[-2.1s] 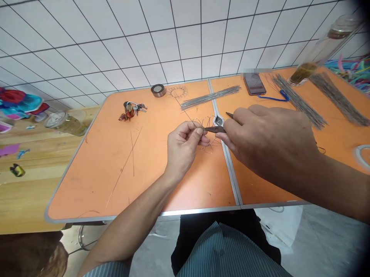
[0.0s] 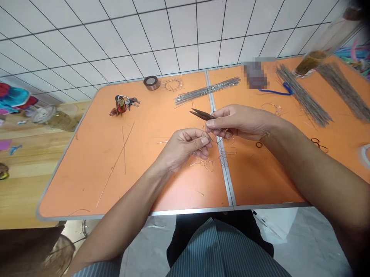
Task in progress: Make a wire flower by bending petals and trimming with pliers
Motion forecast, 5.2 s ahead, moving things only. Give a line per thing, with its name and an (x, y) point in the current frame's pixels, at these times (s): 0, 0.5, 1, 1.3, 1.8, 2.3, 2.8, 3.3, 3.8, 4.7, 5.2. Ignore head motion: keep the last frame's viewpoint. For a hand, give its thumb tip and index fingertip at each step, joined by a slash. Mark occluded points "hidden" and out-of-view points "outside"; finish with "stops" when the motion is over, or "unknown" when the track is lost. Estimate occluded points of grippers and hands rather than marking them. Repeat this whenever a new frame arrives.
looped wire flower: (208, 145) (210, 143) (209, 143) (208, 140) (209, 144) (208, 142) (207, 138) (208, 132) (168, 132) (196, 136) (201, 138)
yellow-handled pliers: (208, 117) (209, 117) (210, 117) (214, 114) (211, 117) (212, 115) (216, 116) (215, 109) (225, 95) (237, 88) (232, 100)
left hand: (216, 138)/(209, 143) (215, 138)/(207, 140) (212, 138)/(207, 137) (209, 136)/(207, 134) (212, 137)/(207, 140) (210, 134)/(205, 139) (206, 130)/(203, 135) (205, 135)/(203, 124) (191, 118)/(187, 115) (202, 130)/(205, 126) (208, 129)/(202, 127)
right hand: (200, 125)/(216, 133) (206, 130)/(217, 132) (205, 129)/(216, 131) (207, 127)/(218, 127) (204, 131)/(218, 130) (205, 125)/(215, 131) (206, 130)/(217, 130) (202, 121)/(218, 124) (209, 106)/(214, 103) (224, 104)/(224, 102) (224, 107)/(217, 107)

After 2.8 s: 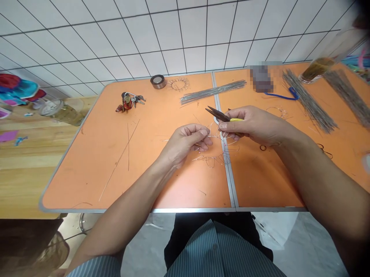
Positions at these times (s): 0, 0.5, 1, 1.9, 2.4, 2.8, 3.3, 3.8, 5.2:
looped wire flower: (213, 138) (214, 132) (175, 131) (201, 136) (207, 138) (202, 141) (205, 144) (205, 144) (207, 148)
yellow-handled pliers: (223, 117) (223, 110) (234, 96) (247, 89) (241, 102) (231, 102) (230, 100) (228, 102) (223, 110)
left hand: (212, 130)/(208, 135) (211, 135)/(209, 124) (198, 118)/(193, 114) (208, 130)/(210, 126) (214, 129)/(208, 128) (213, 127)/(206, 134) (213, 126)/(209, 135) (214, 127)/(208, 137) (216, 138)/(214, 141)
right hand: (213, 130)/(223, 131) (209, 121)/(225, 124) (217, 106)/(222, 103) (232, 105)/(233, 103) (231, 109)/(225, 108) (215, 111)/(221, 110) (217, 114)/(221, 115) (215, 116)/(219, 117) (210, 124)/(216, 125)

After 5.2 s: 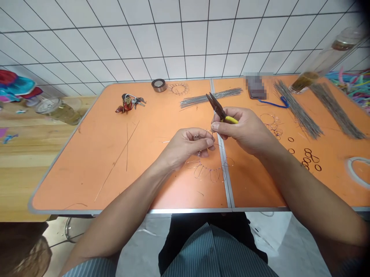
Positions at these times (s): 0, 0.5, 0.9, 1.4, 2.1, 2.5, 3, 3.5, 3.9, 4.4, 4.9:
looped wire flower: (206, 149) (194, 146) (191, 143) (196, 150) (205, 153) stops
yellow-handled pliers: (221, 114) (230, 129) (237, 150) (234, 152) stops
left hand: (215, 140)/(212, 142) (206, 129)/(200, 133) (202, 124)/(195, 128) (209, 135)/(203, 137) (214, 147)/(210, 146) (212, 142)/(209, 144) (211, 138)/(208, 141) (211, 138)/(209, 142) (212, 138)/(210, 143) (215, 137)/(207, 139) (215, 140)/(209, 141)
right hand: (210, 127)/(215, 128) (229, 130)/(231, 136) (235, 151)/(238, 151) (223, 122)/(211, 121) (222, 128)/(214, 138) (220, 129)/(217, 137) (219, 127)/(216, 135) (219, 128)/(216, 134) (218, 131)/(216, 136) (214, 132)/(217, 133) (217, 143)/(216, 139)

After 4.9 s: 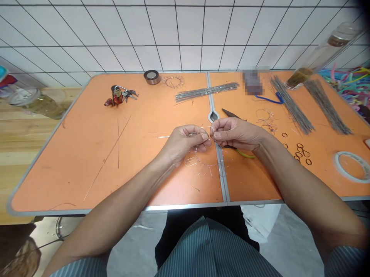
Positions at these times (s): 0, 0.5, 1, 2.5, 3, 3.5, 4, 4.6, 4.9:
left hand: (212, 135)/(205, 137) (212, 134)/(205, 136) (212, 132)/(204, 135) (206, 123)/(205, 135) (207, 129)/(205, 135) (206, 138)/(205, 138) (209, 139)/(205, 139) stops
right hand: (213, 138)/(212, 134) (209, 132)/(211, 130) (208, 129)/(210, 130) (206, 135)/(211, 133) (206, 135)/(210, 133) (205, 139)/(209, 134) (204, 141)/(209, 135) (205, 136)/(209, 136) (209, 130)/(211, 128)

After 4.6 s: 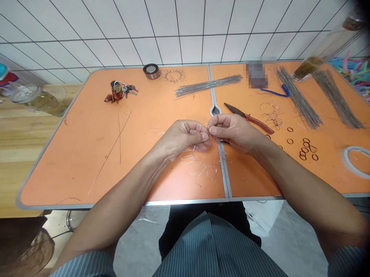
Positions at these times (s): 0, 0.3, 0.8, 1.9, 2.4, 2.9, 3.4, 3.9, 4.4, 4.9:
looped wire flower: (203, 145) (202, 144) (197, 141) (194, 138) (195, 140) (196, 142) stops
yellow-handled pliers: (226, 141) (226, 141) (236, 142) (226, 129) (224, 131) (225, 134) (221, 138) stops
left hand: (212, 137)/(207, 137) (212, 135)/(206, 135) (208, 128)/(203, 129) (204, 125)/(198, 127) (203, 128)/(201, 130) (205, 130)/(201, 133) (206, 134)/(202, 137) (204, 130)/(200, 134) (206, 131)/(200, 136) (206, 132)/(200, 137)
right hand: (207, 131)/(211, 131) (211, 125)/(213, 123) (244, 149)/(240, 145) (219, 132)/(226, 134) (217, 136)/(225, 137) (216, 138)/(225, 139) (214, 141)/(222, 141) (218, 137)/(223, 140) stops

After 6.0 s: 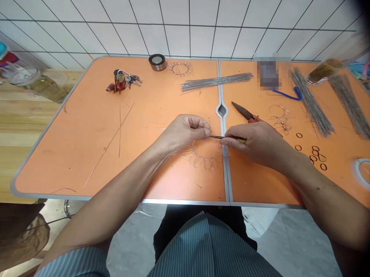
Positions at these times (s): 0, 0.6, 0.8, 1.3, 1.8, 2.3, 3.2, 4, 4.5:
looped wire flower: (202, 143) (201, 142) (202, 142) (203, 140) (204, 139) (205, 139) (204, 137) (204, 139) (197, 133)
left hand: (212, 134)/(208, 134) (213, 131)/(207, 134) (213, 130)/(206, 134) (212, 133)/(210, 133) (212, 132)/(210, 131) (213, 130)/(211, 129) (217, 129)/(211, 127) (212, 127)/(202, 127) (213, 115)/(203, 122)
right hand: (221, 139)/(232, 146) (221, 137)/(231, 144) (221, 138)/(232, 144) (221, 136)/(231, 143) (222, 134)/(237, 145) (219, 133)/(236, 142) (219, 130)/(236, 142) (221, 142)/(228, 144) (254, 125)/(254, 128)

